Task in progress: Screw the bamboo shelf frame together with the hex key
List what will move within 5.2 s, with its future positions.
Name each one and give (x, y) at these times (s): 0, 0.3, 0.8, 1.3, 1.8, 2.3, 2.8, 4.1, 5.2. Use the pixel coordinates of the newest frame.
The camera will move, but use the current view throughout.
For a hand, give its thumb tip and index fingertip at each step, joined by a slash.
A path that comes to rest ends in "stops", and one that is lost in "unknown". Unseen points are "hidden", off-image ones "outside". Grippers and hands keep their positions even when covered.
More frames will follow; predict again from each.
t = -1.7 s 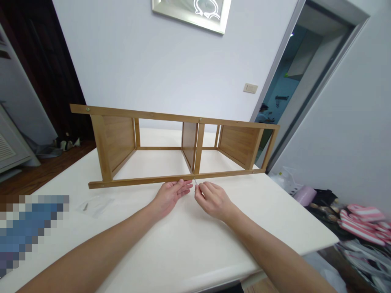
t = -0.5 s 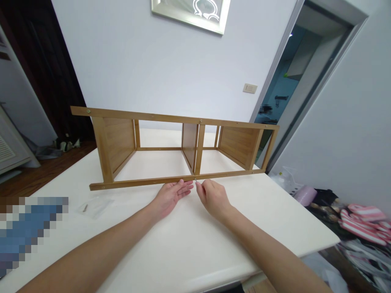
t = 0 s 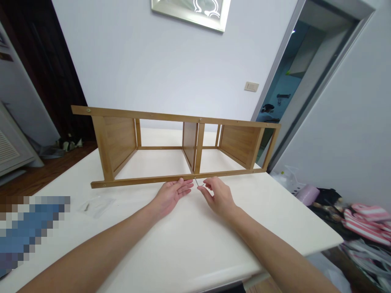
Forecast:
right hand: (201, 187)/(204, 185) (201, 189)/(205, 192) (200, 187)/(206, 192) (196, 183)/(194, 195) (194, 192)/(200, 190) (201, 180)/(202, 190) (199, 188)/(203, 182) (192, 190)/(195, 188) (195, 184)/(196, 179)

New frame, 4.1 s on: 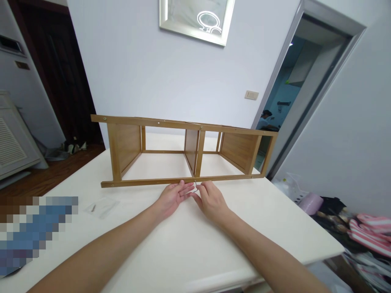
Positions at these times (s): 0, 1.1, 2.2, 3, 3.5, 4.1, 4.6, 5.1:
small metal hex key: (196, 186) (195, 186) (196, 185) (196, 185) (196, 185) (208, 182) (207, 179) (205, 176)
right hand: (194, 194)/(197, 192) (197, 188)/(198, 183) (199, 189)/(202, 195) (198, 188)/(201, 196) (195, 186)/(199, 197) (209, 180)/(211, 189) (209, 176)/(211, 175) (205, 178)/(205, 178)

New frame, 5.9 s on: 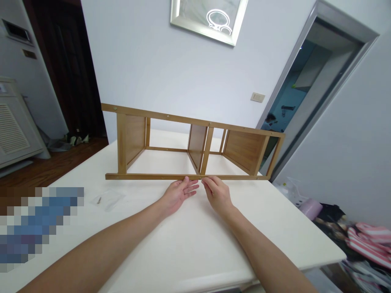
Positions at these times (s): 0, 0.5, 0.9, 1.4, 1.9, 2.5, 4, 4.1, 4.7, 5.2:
bamboo shelf frame: (198, 148) (197, 148) (198, 149) (198, 149) (198, 149) (197, 149) (197, 149) (197, 149) (197, 150) (190, 150)
small metal hex key: (203, 180) (203, 180) (205, 180) (203, 182) (203, 182) (203, 181) (202, 182) (202, 182) (200, 182) (213, 176)
left hand: (189, 176)/(193, 181) (189, 176)/(193, 181) (190, 176)/(196, 181) (190, 177)/(196, 181) (190, 176)/(196, 182) (190, 176)/(195, 183) (188, 174)/(195, 180) (188, 174)/(194, 180) (187, 174)/(191, 181) (172, 171)/(176, 176)
right hand: (205, 182)/(201, 181) (208, 181)/(202, 180) (207, 181)/(204, 180) (207, 183)/(202, 182) (207, 182)/(202, 182) (208, 183)/(201, 180) (203, 182)/(206, 185) (203, 182)/(205, 185) (202, 183)/(202, 187) (213, 177)/(212, 179)

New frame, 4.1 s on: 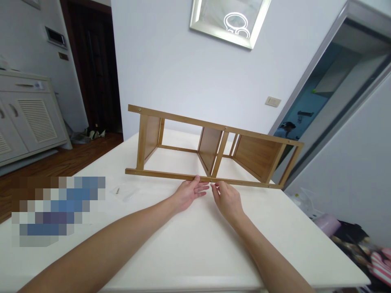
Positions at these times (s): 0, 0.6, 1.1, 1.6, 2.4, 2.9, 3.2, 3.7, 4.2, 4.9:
bamboo shelf frame: (210, 151) (210, 152) (202, 151) (195, 153) stops
small metal hex key: (213, 184) (211, 184) (224, 179) (216, 183) (218, 188) (258, 197) (260, 200) (257, 201) (260, 193) (262, 194)
left hand: (199, 175)/(205, 181) (199, 174)/(202, 182) (184, 171)/(188, 176) (183, 178)/(182, 177) (216, 202)/(221, 195) (239, 196)/(237, 197) (238, 195)/(237, 197) (237, 195)/(235, 191) (235, 193)/(234, 193) (245, 200)/(245, 199)
right hand: (214, 184)/(216, 187) (213, 185)/(213, 189) (224, 180)/(222, 182) (217, 186)/(216, 189) (220, 190)/(218, 193) (260, 201)/(257, 200) (263, 199)/(260, 198) (259, 203)/(255, 202) (262, 194)/(258, 195) (264, 193)/(259, 193)

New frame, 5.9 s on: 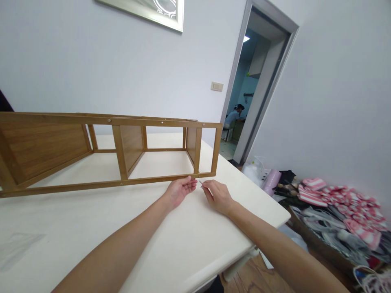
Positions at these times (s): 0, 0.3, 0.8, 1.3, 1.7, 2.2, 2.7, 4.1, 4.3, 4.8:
left hand: (191, 176)/(194, 178) (190, 181)/(194, 179) (189, 179)/(193, 179) (190, 173)/(192, 178) (190, 176)/(192, 179) (188, 173)/(193, 178) (191, 182)/(194, 179) (174, 166)/(193, 175) stops

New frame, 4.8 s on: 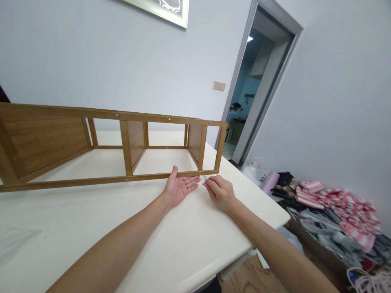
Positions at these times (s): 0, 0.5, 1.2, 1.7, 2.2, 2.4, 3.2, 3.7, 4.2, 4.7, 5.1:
left hand: (176, 165)/(195, 173) (187, 169)/(194, 175) (191, 179)/(193, 177) (183, 169)/(193, 173) (176, 168)/(190, 172) (178, 169)/(188, 172) stops

